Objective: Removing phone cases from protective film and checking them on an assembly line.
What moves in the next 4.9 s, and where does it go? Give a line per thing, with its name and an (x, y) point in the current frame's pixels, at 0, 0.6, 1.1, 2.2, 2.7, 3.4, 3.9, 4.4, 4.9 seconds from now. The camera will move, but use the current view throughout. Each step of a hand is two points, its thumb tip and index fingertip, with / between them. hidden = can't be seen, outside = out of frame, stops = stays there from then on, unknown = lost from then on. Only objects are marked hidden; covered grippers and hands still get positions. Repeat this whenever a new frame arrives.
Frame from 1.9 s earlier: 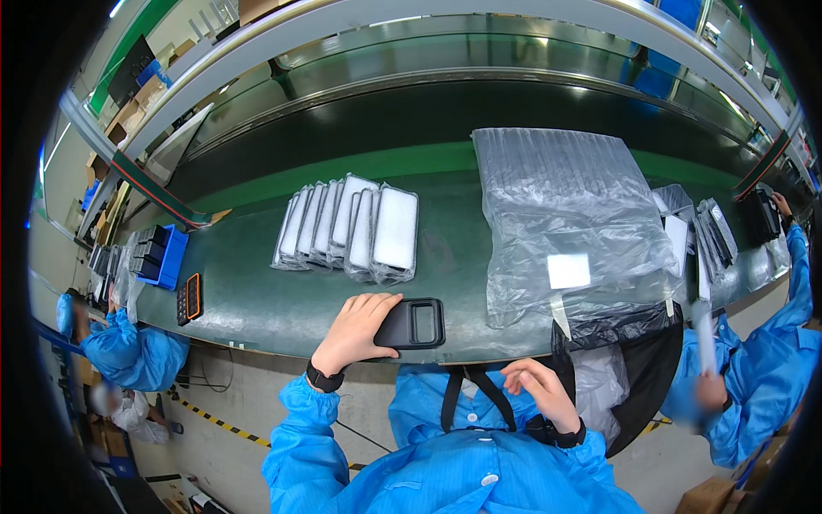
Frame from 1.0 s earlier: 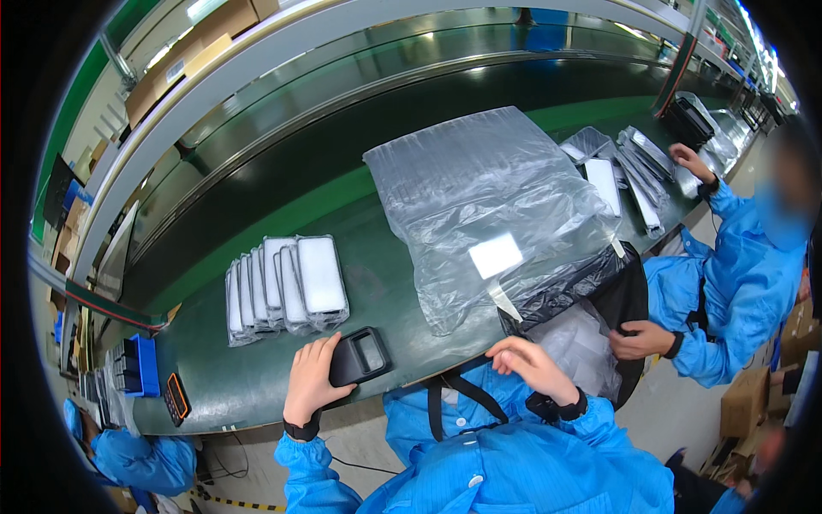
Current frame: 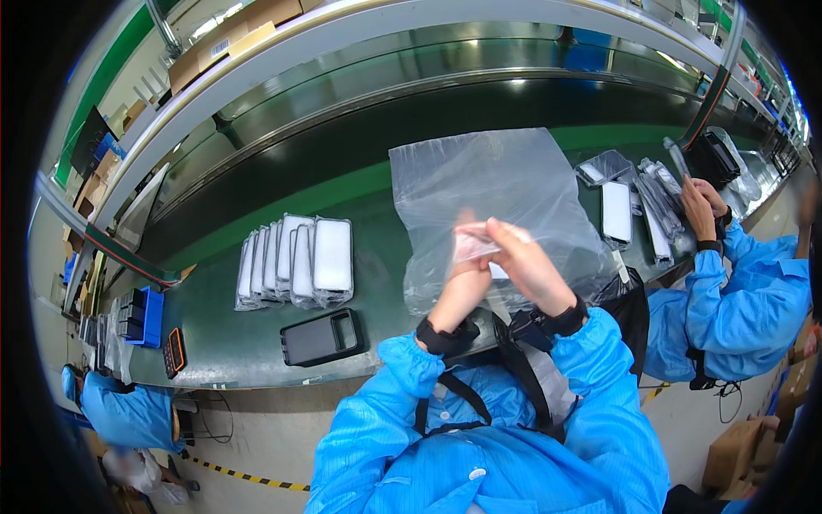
large clear plastic bag: (491, 212) (483, 221) (482, 219) (468, 215) (468, 216) (469, 212) (466, 215) (468, 208) (465, 204)
stack of wrapped phone cases: hidden hidden hidden hidden hidden hidden (413, 233) (413, 244) (413, 254)
left hand: (482, 268)/(485, 251) (443, 213)/(430, 203) (466, 216)/(457, 195) (434, 206)/(391, 187) (432, 203)/(387, 186) (431, 204)/(379, 187) (435, 241)/(373, 217) (426, 266)/(375, 234) (406, 279)/(371, 237)
right hand: (490, 219)/(462, 232) (461, 237)/(461, 219) (471, 212)/(467, 186) (441, 204)/(440, 179) (438, 203)/(440, 183) (438, 197)/(444, 171) (437, 190)/(443, 165) (451, 196)/(452, 164) (462, 214)/(442, 181)

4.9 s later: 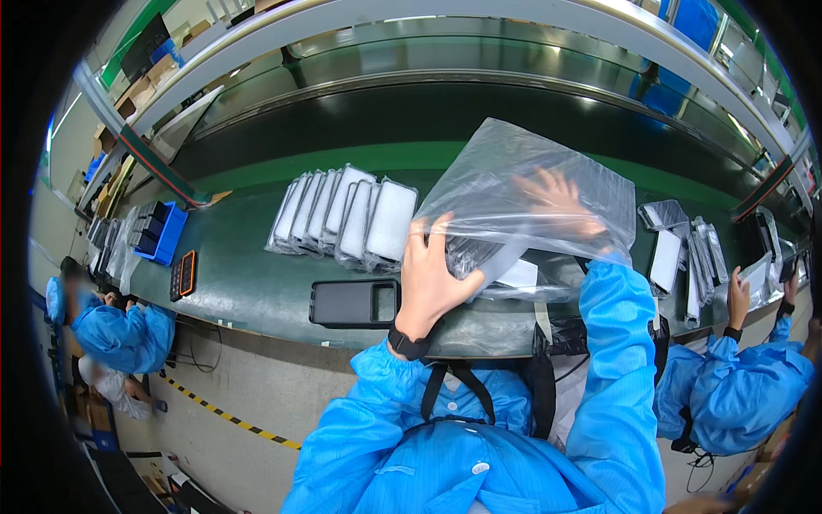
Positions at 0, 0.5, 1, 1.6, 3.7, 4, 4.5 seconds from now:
large clear plastic bag: (533, 208) (542, 209) (543, 216) (534, 221) (549, 224) (558, 223) (555, 226)
stack of wrapped phone cases: (482, 244) (520, 299) (411, 316) (376, 239) (404, 204) stops
left hand: (471, 268)/(449, 216) (474, 332)/(466, 260) (339, 374)/(336, 300) (348, 286)/(313, 255) (505, 221)/(495, 195) (518, 203)/(510, 189) (539, 178)/(501, 166)
right hand: (531, 218)/(521, 179) (567, 200)/(551, 176) (489, 210)/(485, 192) (482, 205)/(479, 187) (505, 200)/(509, 176) (527, 211)/(530, 182) (586, 214)/(609, 201)

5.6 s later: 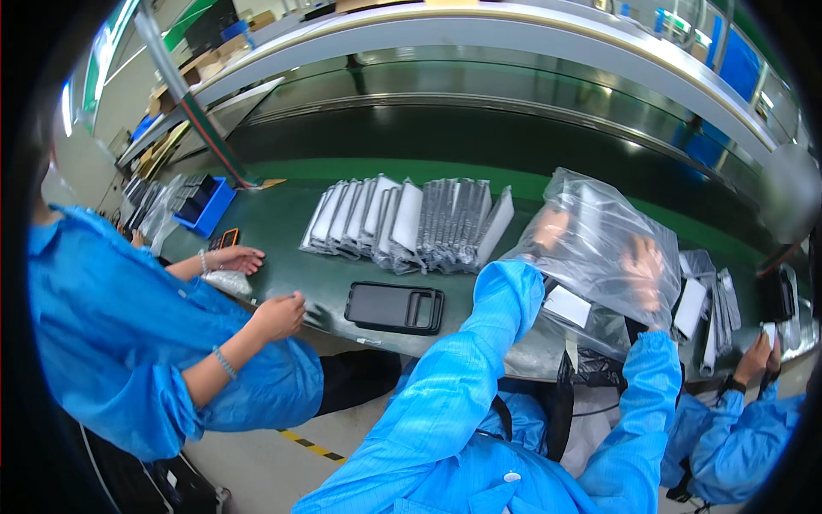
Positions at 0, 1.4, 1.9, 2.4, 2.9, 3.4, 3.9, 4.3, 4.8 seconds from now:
large clear plastic bag: (597, 257) (604, 253) (612, 256) (608, 278) (603, 283) (619, 284) (626, 271) (628, 268) (621, 258)
stack of wrapped phone cases: (581, 238) (603, 247) (590, 397) (537, 241) (506, 231) stops
left hand: (558, 209)/(553, 211) (609, 243)/(576, 198) (559, 409)/(574, 368) (543, 240)/(498, 210) (529, 244)/(501, 202) (626, 362)/(636, 334) (613, 246)/(594, 224) (628, 243)/(606, 231) (644, 250)/(628, 226)
right hand: (625, 255)/(635, 236) (618, 266)/(627, 246) (633, 261)/(640, 241) (640, 255)/(643, 237) (623, 260)/(628, 237) (646, 272)/(654, 250) (667, 272)/(683, 266) (664, 274)/(676, 269) (654, 282)/(659, 269)

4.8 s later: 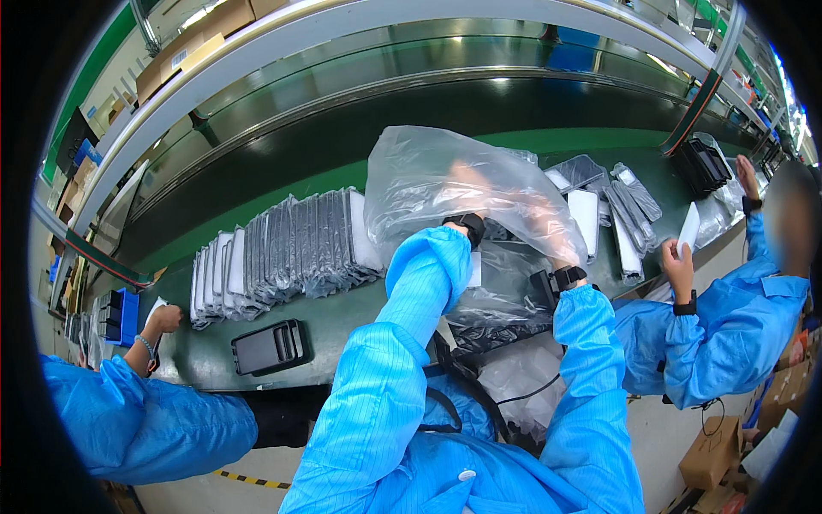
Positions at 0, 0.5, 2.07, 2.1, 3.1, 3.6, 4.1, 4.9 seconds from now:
large clear plastic bag: (469, 206) (463, 196) (552, 215) (557, 217) (455, 221) stops
stack of wrapped phone cases: (503, 199) (497, 196) (389, 378) (383, 379) (325, 383) (310, 378) (340, 209) (406, 228)
single wrapped phone case: hidden hidden (385, 235) (385, 235) (381, 234) (366, 226) (361, 222) (354, 216)
left hand: (501, 184)/(474, 168) (496, 198)/(474, 188) (360, 376)/(402, 387) (358, 381)/(400, 393) (319, 380)/(365, 377) (298, 380)/(349, 370) (325, 219)/(365, 209) (423, 218)/(381, 214)
right hand: (522, 213)/(525, 197) (522, 209)/(522, 199) (621, 186)/(617, 184) (628, 189)/(625, 189) (389, 278)/(405, 225) (391, 264)/(396, 239) (389, 268)/(381, 244) (464, 210)/(446, 210)

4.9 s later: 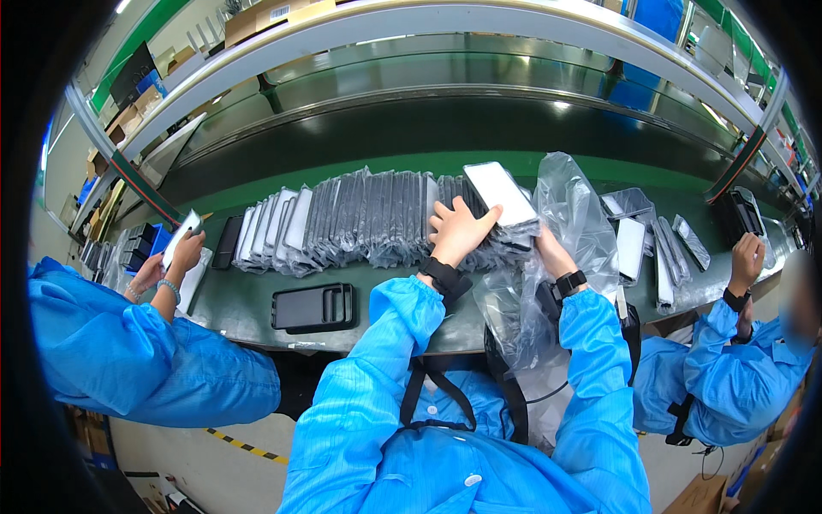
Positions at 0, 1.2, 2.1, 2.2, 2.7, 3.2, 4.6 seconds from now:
large clear plastic bag: (563, 251) (563, 251) (562, 295) (544, 301) (468, 343) (456, 350) (429, 329)
stack of wrapped phone cases: (488, 216) (464, 211) (420, 211) stops
left hand: (497, 213)/(455, 203) (516, 258)/(514, 235) (503, 295)/(507, 270) (490, 328)/(497, 297) (403, 373)/(395, 349) (367, 397)/(354, 326) (426, 324)/(388, 299)
right hand: (532, 215)/(513, 213) (542, 246)/(537, 240) (625, 334)/(612, 332) (615, 343)/(604, 341) (626, 345)/(608, 352) (582, 300)/(585, 297) (524, 358)/(553, 315)

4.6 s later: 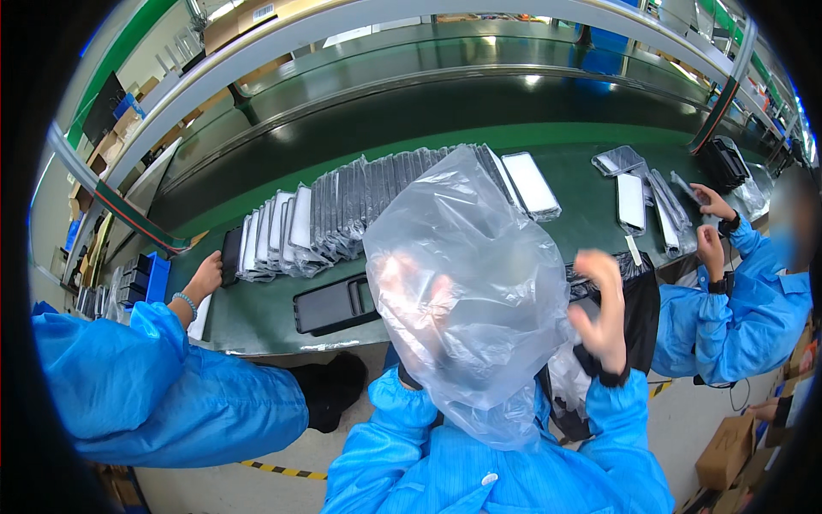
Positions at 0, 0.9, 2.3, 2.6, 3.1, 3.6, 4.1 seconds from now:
large clear plastic bag: (469, 296) (492, 269) (530, 265) (530, 278) (521, 287) (520, 289) (512, 277)
left hand: (464, 293)/(420, 274) (361, 315)/(357, 322) (414, 302)/(397, 287) (408, 321)/(402, 318) (401, 346)/(392, 337) (419, 370)/(404, 331) (402, 315)/(397, 308)
right hand: (564, 309)/(582, 263) (607, 258)/(604, 262) (639, 242)/(631, 245) (648, 256)/(643, 258) (626, 240)/(620, 242) (624, 241)/(625, 235) (621, 237)/(622, 226)

